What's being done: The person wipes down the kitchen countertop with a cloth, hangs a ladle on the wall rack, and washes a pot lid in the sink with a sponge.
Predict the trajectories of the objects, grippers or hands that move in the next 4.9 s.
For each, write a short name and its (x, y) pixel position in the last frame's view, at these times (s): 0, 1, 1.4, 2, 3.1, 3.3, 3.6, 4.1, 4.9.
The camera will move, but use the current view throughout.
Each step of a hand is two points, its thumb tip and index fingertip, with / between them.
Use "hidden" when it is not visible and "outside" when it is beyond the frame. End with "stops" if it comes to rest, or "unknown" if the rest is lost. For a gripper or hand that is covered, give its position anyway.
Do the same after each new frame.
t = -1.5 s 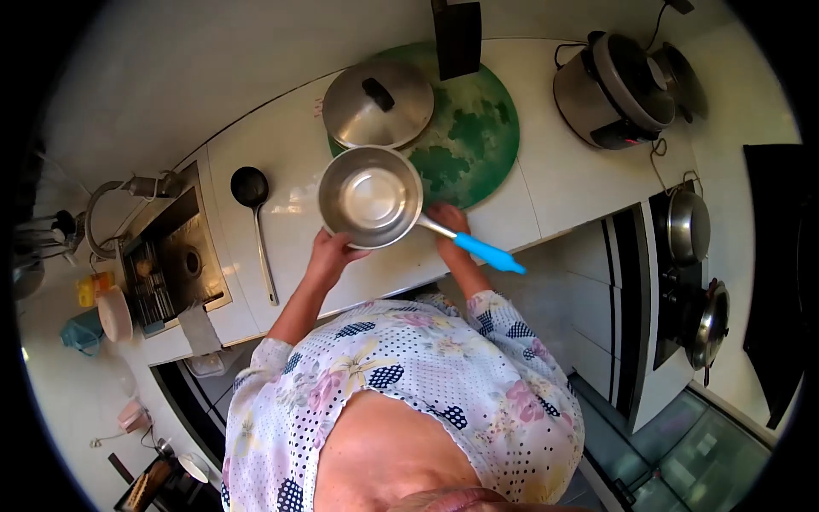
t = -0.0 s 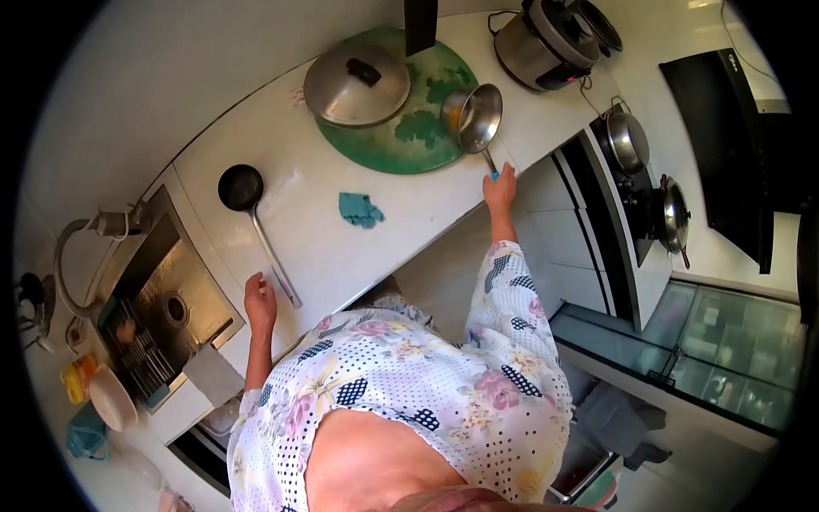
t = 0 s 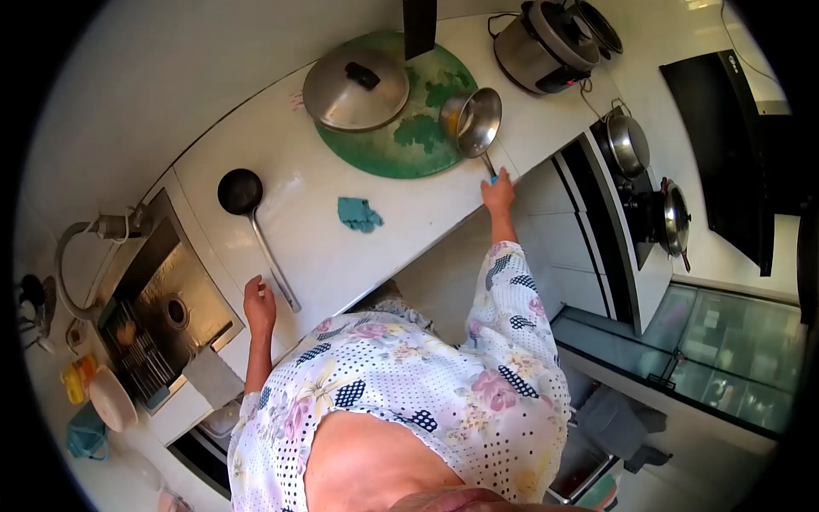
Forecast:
small steel saucepan with blue handle: (473, 124) (504, 100) stops
black ladle with steel handle: (253, 224) (255, 227) (251, 234) (257, 240) (254, 237) (253, 236) (258, 230) (261, 229) (222, 299)
teal cleaning cloth: (358, 214) (358, 214) (358, 214) (388, 217) (460, 205) (461, 207) (536, 166) (503, 168) (280, 287)
left hand: (267, 288)/(259, 277) (292, 288)/(273, 279) (292, 292)/(272, 279) (289, 296)/(270, 282) (285, 300)/(269, 288) (288, 300)/(270, 286) (288, 301)/(270, 288) (288, 300)/(272, 289) (240, 350)/(236, 343)
right hand: (490, 180)/(501, 170) (506, 127)/(501, 132) (481, 169)/(477, 166) (381, 216)/(379, 204) (460, 216)/(464, 209) (473, 207)/(480, 202) (550, 169)/(556, 167) (506, 188)/(506, 175) (314, 262)/(307, 251)

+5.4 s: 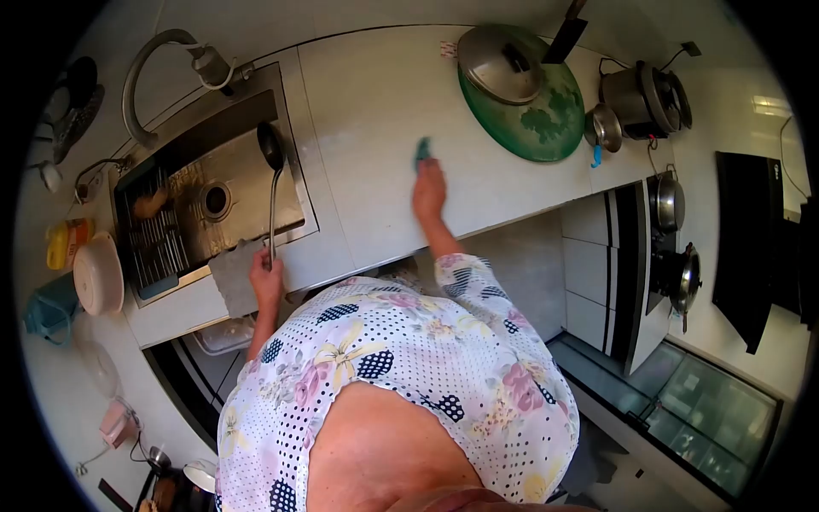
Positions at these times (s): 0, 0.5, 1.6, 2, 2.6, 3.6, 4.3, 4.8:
black ladle with steel handle: (274, 186) (242, 202) (237, 213) (234, 231) (239, 221) (253, 219) (238, 215) (235, 211)
teal cleaning cloth: (422, 152) (473, 159) (384, 195) (301, 177) (284, 220) (362, 99) (426, 64) (384, 39)
left hand: (274, 261)/(269, 250) (260, 271)/(254, 265) (264, 277)/(258, 270) (265, 291)/(258, 286) (269, 285)/(261, 278) (282, 281)/(277, 277) (272, 272)/(266, 269) (268, 269)/(262, 267)
right hand: (419, 172)/(425, 162) (490, 170)/(488, 158) (381, 210)/(382, 188) (301, 170)/(299, 161) (278, 218)/(278, 205) (362, 109)/(362, 114) (419, 75)/(426, 66) (398, 41)/(391, 37)

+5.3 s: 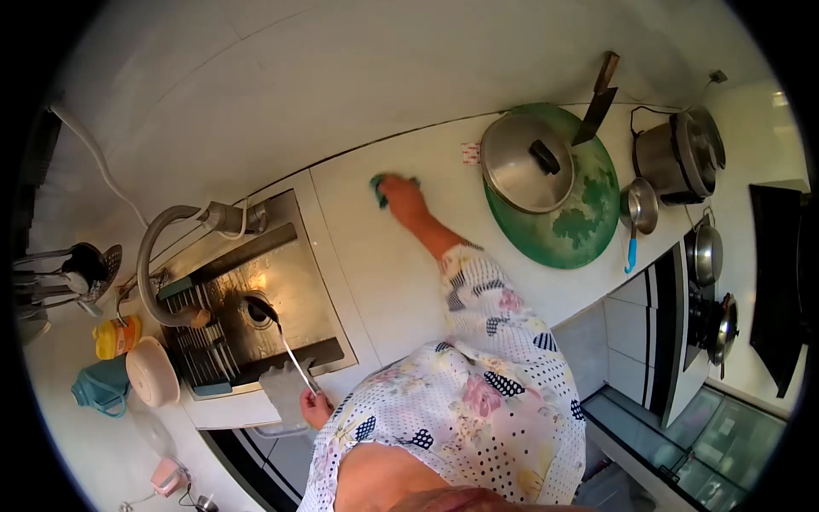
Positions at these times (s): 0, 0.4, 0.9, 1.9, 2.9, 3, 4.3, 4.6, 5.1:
black ladle with steel handle: (280, 335) (284, 344) (284, 344) (290, 343) (298, 356) (299, 355) (301, 360) (264, 359) (200, 370)
teal cleaning cloth: (379, 188) (460, 166) (440, 182) (384, 271) (327, 268) (347, 238) (323, 278) (331, 304) (337, 319)
left hand: (318, 390)/(313, 388) (322, 400)/(314, 398) (324, 400)/(316, 397) (325, 398)/(318, 394) (339, 408)/(331, 404) (340, 408)/(332, 404) (335, 414)/(321, 411) (300, 404)/(293, 392) (190, 407)/(185, 399)
right hand: (388, 191)/(385, 187) (461, 179)/(465, 173) (450, 189)/(447, 183) (392, 274)/(388, 250) (335, 269)/(325, 256) (352, 239)/(346, 227) (339, 290)/(327, 289) (348, 307)/(339, 302) (351, 330)/(341, 325)

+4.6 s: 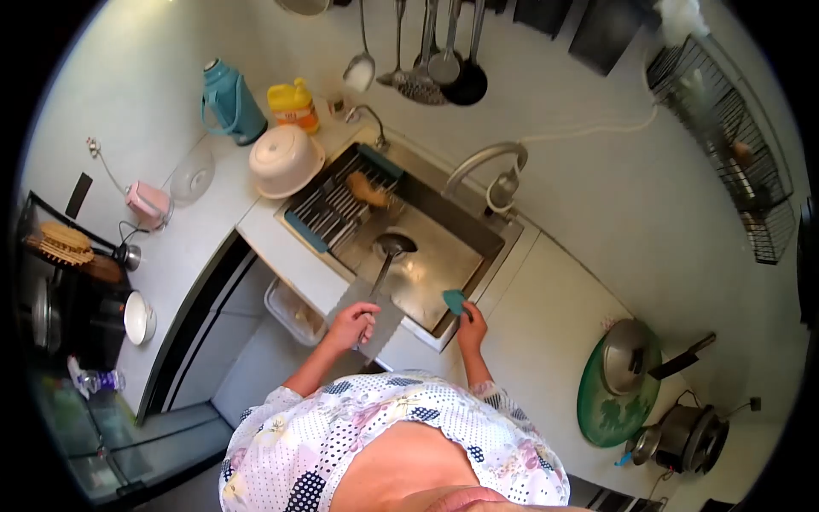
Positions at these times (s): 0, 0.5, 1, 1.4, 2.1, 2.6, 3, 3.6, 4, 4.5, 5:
black ladle with steel handle: (386, 266) (385, 206) (347, 95) (353, 54) (374, 51) (375, 61) stops
teal cleaning cloth: (454, 301) (444, 312) (480, 325) (480, 326) (482, 326) (440, 329) (510, 378) (514, 382) (514, 382) (514, 382) (512, 366)
steel pot lid with black knob: (628, 357) (628, 357) (628, 357) (628, 357) (628, 357) (632, 358) (635, 358) (639, 358) (607, 348) (477, 298) (449, 312)
left hand: (370, 319)/(376, 307) (362, 203)/(366, 196) (351, 28)/(341, 28) outside outside (373, 99)/(380, 81) (415, 325)/(422, 323) (448, 394)/(452, 389) (468, 386)/(473, 380) (452, 349)/(445, 329) (420, 328)/(422, 321)
right hand: (464, 315)/(465, 305) (445, 328)/(445, 317) (476, 342)/(481, 332) (474, 342)/(481, 333) (475, 343)/(482, 333) (442, 341)/(446, 334) (522, 386)/(532, 381) (642, 357)/(652, 358) (615, 354)/(615, 348) (506, 333)/(510, 326) (510, 371)/(526, 359)

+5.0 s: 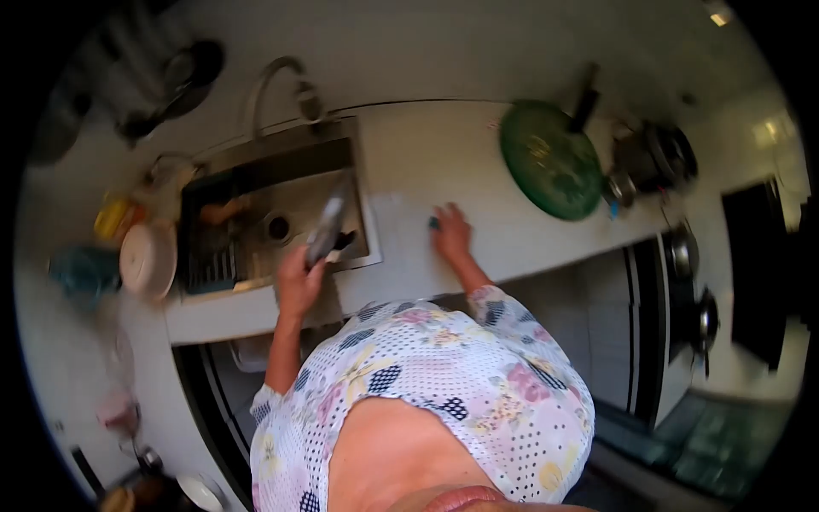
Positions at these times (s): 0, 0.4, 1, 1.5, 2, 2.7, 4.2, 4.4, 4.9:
teal cleaning cloth: (435, 224) (416, 192) (293, 249) (366, 202) (344, 188) (368, 179) hidden hidden hidden
steel pot lid with black knob: (329, 228) (319, 220) (324, 245) (281, 259) (245, 243) (222, 317) (191, 272) (194, 280) (186, 286)
left hand: (320, 263)/(315, 255) (319, 258)/(315, 244) (312, 265)/(304, 262) (257, 318)/(239, 313) (231, 313)/(216, 308) (232, 371)/(219, 369) (189, 317)/(178, 315) (191, 321)/(180, 321) (185, 328)/(174, 329)
right hand: (436, 228)/(438, 208) (419, 195)/(420, 187) (315, 255)/(304, 243) (356, 175)/(340, 179) (351, 183)/(344, 182) (374, 171)/(365, 167) (304, 140)/(308, 144) (342, 116)/(338, 126) (346, 126)/(338, 128)

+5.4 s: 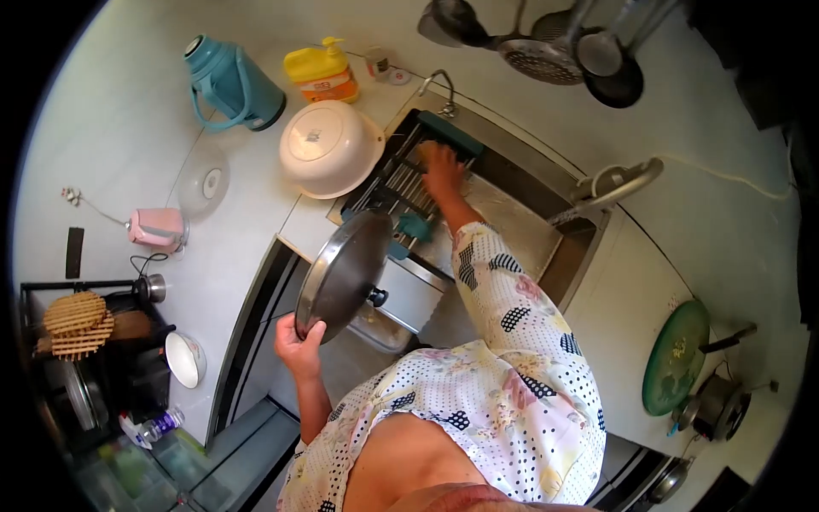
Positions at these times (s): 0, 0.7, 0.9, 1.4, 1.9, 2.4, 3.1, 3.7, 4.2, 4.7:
steel pot lid with black knob: (344, 275) (507, 259) (530, 267) (515, 268) (524, 270) (518, 253) (534, 245) (525, 248) (529, 246) (513, 252)
tan loofah sponge: (429, 154) (574, 243) (570, 252) (530, 245) (557, 264) (518, 233) (547, 221) (547, 218) (524, 213) (552, 223)
left hand: (320, 322)/(300, 311) (475, 277)/(467, 259) (516, 280)/(512, 260) (514, 269)/(509, 252) (504, 273)/(495, 257) (517, 260)/(508, 247) (518, 259)/(510, 245) (503, 261)/(491, 244) (534, 246)/(525, 232) (513, 245)/(502, 231)
right hand: (429, 166)/(435, 144) (582, 255)/(584, 230) (574, 279)/(584, 249) (539, 275)/(548, 249) (566, 236)/(560, 231) (538, 235)/(537, 232) (557, 209)/(550, 214) (567, 211)/(552, 219) (542, 220)/(541, 222) (558, 229)/(563, 217)

